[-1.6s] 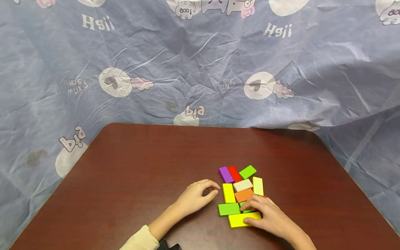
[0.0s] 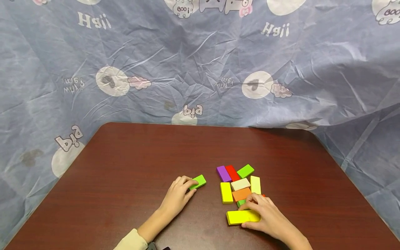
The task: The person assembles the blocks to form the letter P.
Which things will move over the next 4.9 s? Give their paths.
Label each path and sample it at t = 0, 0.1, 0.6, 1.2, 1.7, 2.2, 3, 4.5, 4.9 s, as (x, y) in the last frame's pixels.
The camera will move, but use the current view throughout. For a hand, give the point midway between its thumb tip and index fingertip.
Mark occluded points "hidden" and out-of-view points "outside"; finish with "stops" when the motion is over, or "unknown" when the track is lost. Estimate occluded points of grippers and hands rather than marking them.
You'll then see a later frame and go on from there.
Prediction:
long yellow block: (243, 217) (243, 215) (224, 208) (204, 210) (202, 208) stops
short yellow block: (226, 192) (226, 192) (226, 192) (226, 192) (226, 192) (226, 192) (226, 192) (210, 165) (201, 162)
left hand: (202, 188) (201, 187) (203, 186) (202, 188) (205, 192) (205, 194) (207, 197) (207, 202) (207, 202)
right hand: (244, 219) (244, 218) (225, 209) (203, 210) (207, 205) (204, 206) (234, 192) (213, 170) (206, 167)

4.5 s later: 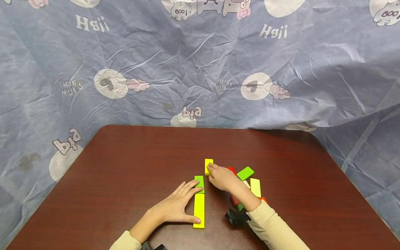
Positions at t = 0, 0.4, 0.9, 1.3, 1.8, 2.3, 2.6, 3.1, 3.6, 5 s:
short yellow block: (209, 167) (200, 164) (198, 167) stops
purple block: (223, 174) (223, 174) (223, 174) (223, 174) (223, 174) (222, 175) (221, 175) (214, 176) (213, 169) (198, 152)
right hand: (213, 172) (205, 169) (204, 173) (204, 175) (208, 174) (227, 177) (231, 179) (220, 182) (216, 178) (202, 157)

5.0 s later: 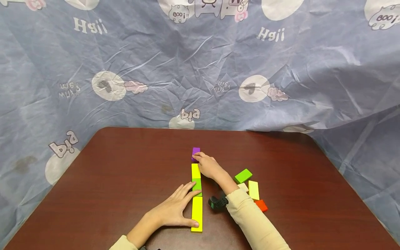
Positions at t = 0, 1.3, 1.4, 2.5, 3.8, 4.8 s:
green rectangular block: (197, 187) (197, 187) (197, 187) (197, 187) (197, 187) (208, 193)
long yellow block: (197, 214) (197, 214) (197, 214) (197, 214) (197, 214) (208, 223)
purple block: (196, 154) (200, 157) (201, 157) (200, 158) (200, 158) (206, 162)
red block: hidden hidden hidden (212, 176) (199, 147) (205, 149)
left hand: (205, 207) (208, 207) (209, 207) (210, 209) (209, 209) (216, 216)
right hand: (200, 159) (204, 165) (204, 165) (218, 180) (205, 151) (211, 156)

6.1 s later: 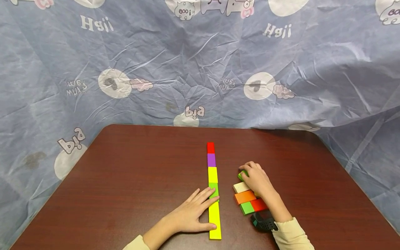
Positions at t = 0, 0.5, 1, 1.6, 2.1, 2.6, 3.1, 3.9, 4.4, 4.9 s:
green rectangular block: (242, 174) (237, 171) (228, 165) (227, 149) (221, 146) stops
cream block: (241, 187) (241, 187) (241, 187) (241, 187) (241, 187) (241, 187) (241, 187) (238, 177) (237, 175) (241, 157)
right hand: (245, 171) (238, 171) (234, 169) (233, 153) (226, 150) (226, 150) (235, 163) (242, 175) (242, 177) (249, 159)

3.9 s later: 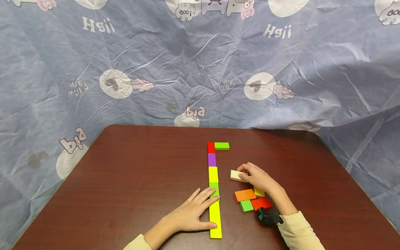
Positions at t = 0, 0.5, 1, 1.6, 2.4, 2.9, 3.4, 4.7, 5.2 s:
cream block: (238, 176) (237, 174) (242, 157) (237, 150) stops
pale yellow block: (259, 192) (259, 192) (259, 192) (259, 192) (259, 192) (259, 192) (254, 179) (248, 163) (248, 162)
right hand: (243, 175) (243, 176) (249, 159) (245, 152) (243, 150) (254, 164) (257, 178) (251, 162) (251, 161)

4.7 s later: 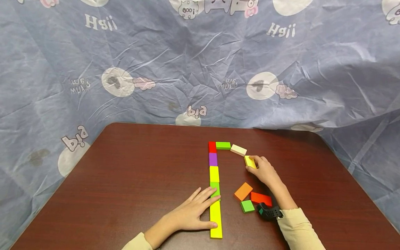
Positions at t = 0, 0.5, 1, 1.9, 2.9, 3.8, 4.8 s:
orange block: (243, 191) (243, 191) (243, 191) (247, 181) (247, 177) (247, 177) hidden
red-orange block: (261, 199) (261, 199) (261, 199) (261, 199) (261, 199) (256, 193) (233, 183)
right hand: (253, 163) (252, 162) (251, 179) (248, 179) (255, 178) (258, 193) (237, 182)

